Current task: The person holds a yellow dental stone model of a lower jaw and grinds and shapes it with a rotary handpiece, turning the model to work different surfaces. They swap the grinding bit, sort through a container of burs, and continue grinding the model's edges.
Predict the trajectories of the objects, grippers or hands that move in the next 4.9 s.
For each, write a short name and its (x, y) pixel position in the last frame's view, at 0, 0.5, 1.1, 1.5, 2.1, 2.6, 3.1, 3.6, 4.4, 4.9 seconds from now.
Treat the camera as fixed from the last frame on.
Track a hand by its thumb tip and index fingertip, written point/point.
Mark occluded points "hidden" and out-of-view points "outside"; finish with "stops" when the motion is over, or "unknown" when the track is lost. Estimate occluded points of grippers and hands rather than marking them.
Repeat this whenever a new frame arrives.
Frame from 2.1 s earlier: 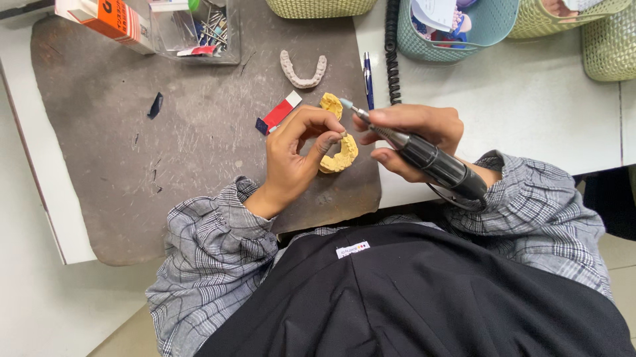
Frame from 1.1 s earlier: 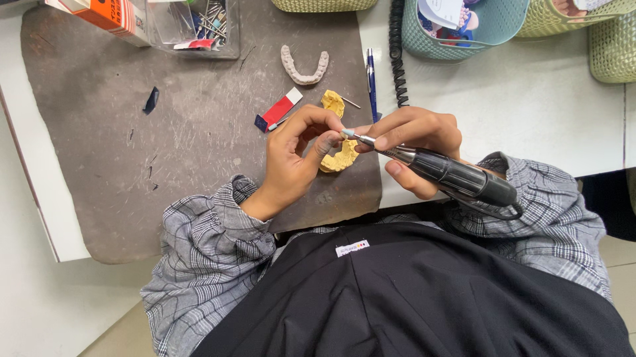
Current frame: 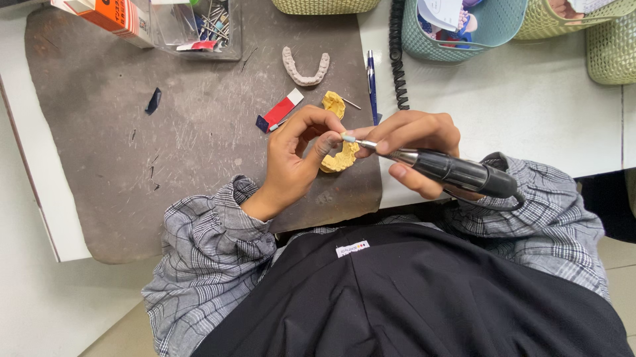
black and silver rotary handpiece: (444, 169) (419, 145) (428, 129) (432, 133) (420, 138) (418, 150) (422, 155) (427, 137) (422, 146) (416, 158)
yellow full-arch dental model: (341, 158) (341, 158) (345, 149) (342, 138) (336, 138) (345, 130) (345, 134) (341, 140) (342, 135) (347, 137)
tiny tooth crown: (344, 135) (356, 132) (361, 114) (361, 126) (350, 134) (355, 121) (355, 125) (358, 137) (355, 127) (354, 127)
left hand: (337, 138)/(337, 128) (346, 136)/(347, 126) (346, 170)/(338, 143) (350, 161)/(341, 126) (345, 155)/(336, 130) (342, 142)/(342, 121) (344, 146)/(340, 124) (349, 154)/(343, 131) (341, 147)/(337, 127) (347, 150)/(342, 131)
right hand: (393, 162)/(387, 147) (361, 137)/(382, 123) (367, 114)/(389, 102) (368, 124)/(390, 113) (360, 136)/(374, 125) (359, 151)/(387, 123) (366, 152)/(390, 125) (368, 136)/(388, 118) (364, 156)/(389, 118) (360, 161)/(391, 131)

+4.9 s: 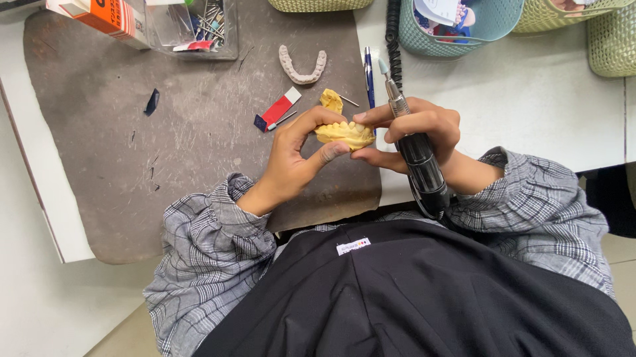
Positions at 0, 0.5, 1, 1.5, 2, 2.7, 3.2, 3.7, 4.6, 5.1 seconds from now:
black and silver rotary handpiece: (415, 155) (413, 157) (417, 159) (412, 157) (419, 156) (426, 136) (416, 134) (420, 116) (368, 116) (365, 133)
yellow full-arch dental model: (345, 135) (346, 133) (355, 139) (357, 140) (354, 132) (355, 128) (349, 119) (341, 103) (323, 89) (331, 101)
left hand: (346, 148)/(341, 129) (344, 147)/(342, 128) (340, 148)/(351, 128) (346, 151)/(351, 136) (350, 157)/(348, 127) (339, 153)/(355, 146) (337, 148)/(354, 136) (342, 131)/(323, 66) (324, 89)/(317, 61) (334, 104)/(313, 86)
right hand: (359, 158)/(389, 128) (358, 158)/(383, 131) (357, 164)/(390, 132) (358, 160)/(389, 127) (362, 158)/(396, 126) (376, 147)/(393, 114) (369, 136)/(383, 109) (361, 113)/(379, 83) (377, 83)/(357, 74) (361, 123)/(351, 81)

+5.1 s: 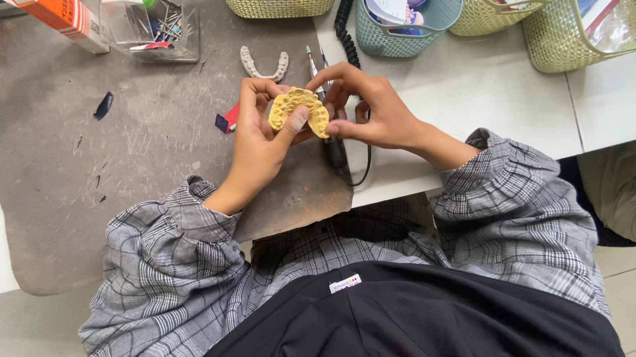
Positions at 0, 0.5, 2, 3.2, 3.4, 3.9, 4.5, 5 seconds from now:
yellow full-arch dental model: (299, 109) (341, 77) hidden hidden hidden hidden hidden hidden
left hand: (302, 112)/(280, 95) (314, 128)/(296, 81) (302, 124)/(285, 85) (305, 125)/(291, 92) (310, 128)/(293, 98) (310, 132)/(298, 103) stops
right hand: (330, 129)/(318, 90) (359, 68)/(353, 61) outside (313, 120)/(310, 96) (314, 118)/(311, 99) stops

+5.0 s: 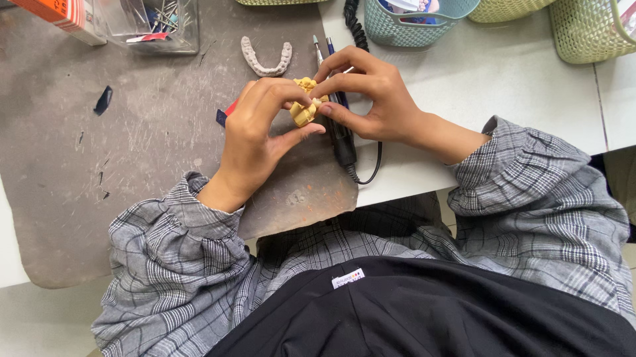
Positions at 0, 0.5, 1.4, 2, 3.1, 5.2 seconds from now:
yellow partial dental model: (306, 101) (307, 102) (304, 114) (300, 109) (307, 98) hidden
left hand: (319, 129)/(305, 98) (320, 127)/(304, 96) (314, 134)/(297, 107) (309, 127)/(305, 105) (316, 121)/(304, 90) (307, 114)/(302, 104)

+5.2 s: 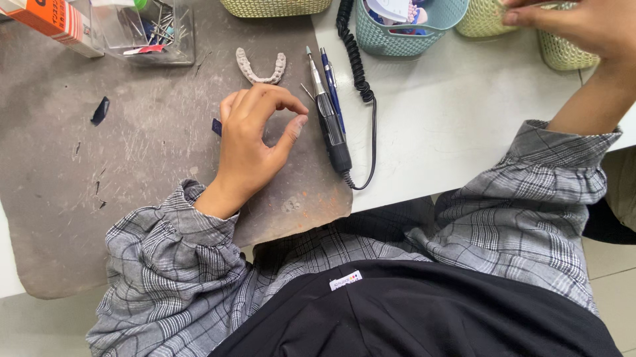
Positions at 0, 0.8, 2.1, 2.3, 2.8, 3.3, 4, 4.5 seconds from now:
white horseshoe dental model: (260, 70) (260, 70) (294, 90) (294, 95) (307, 100) (309, 99) (268, 72) (272, 81)
left hand: (302, 121)/(297, 112) (332, 162)/(335, 117) (303, 114)/(276, 62) (313, 122)/(278, 64) (298, 110)/(293, 83) (299, 113)/(293, 88) (296, 100)/(261, 82) (286, 102)/(270, 89)

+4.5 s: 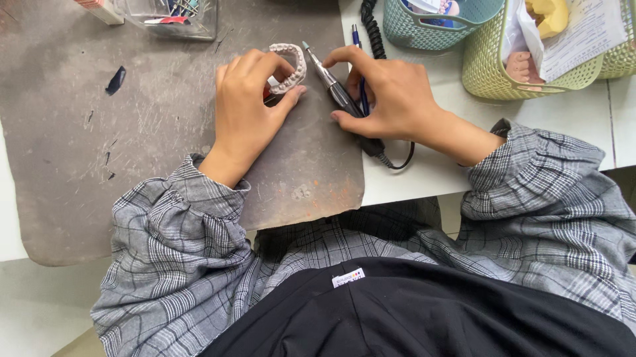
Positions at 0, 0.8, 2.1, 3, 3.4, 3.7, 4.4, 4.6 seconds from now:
black and silver rotary handpiece: (346, 104) (344, 87) (344, 100) (335, 109) (346, 101) (370, 103) (503, 28) (491, 37)
left hand: (301, 90)/(287, 76) (336, 135)/(328, 103) (341, 135)/(338, 130) (329, 137)/(339, 134) (343, 138)/(348, 109) (331, 134)/(358, 116) (360, 142)/(380, 106) (354, 106)/(374, 74)
right hand: (338, 118)/(332, 65) (350, 92)/(335, 58) (386, 28)/(347, 33) (380, 48)/(385, 5) (348, 106)/(330, 63) (386, 104)/(359, 47) outside (534, 4)/(508, 5)

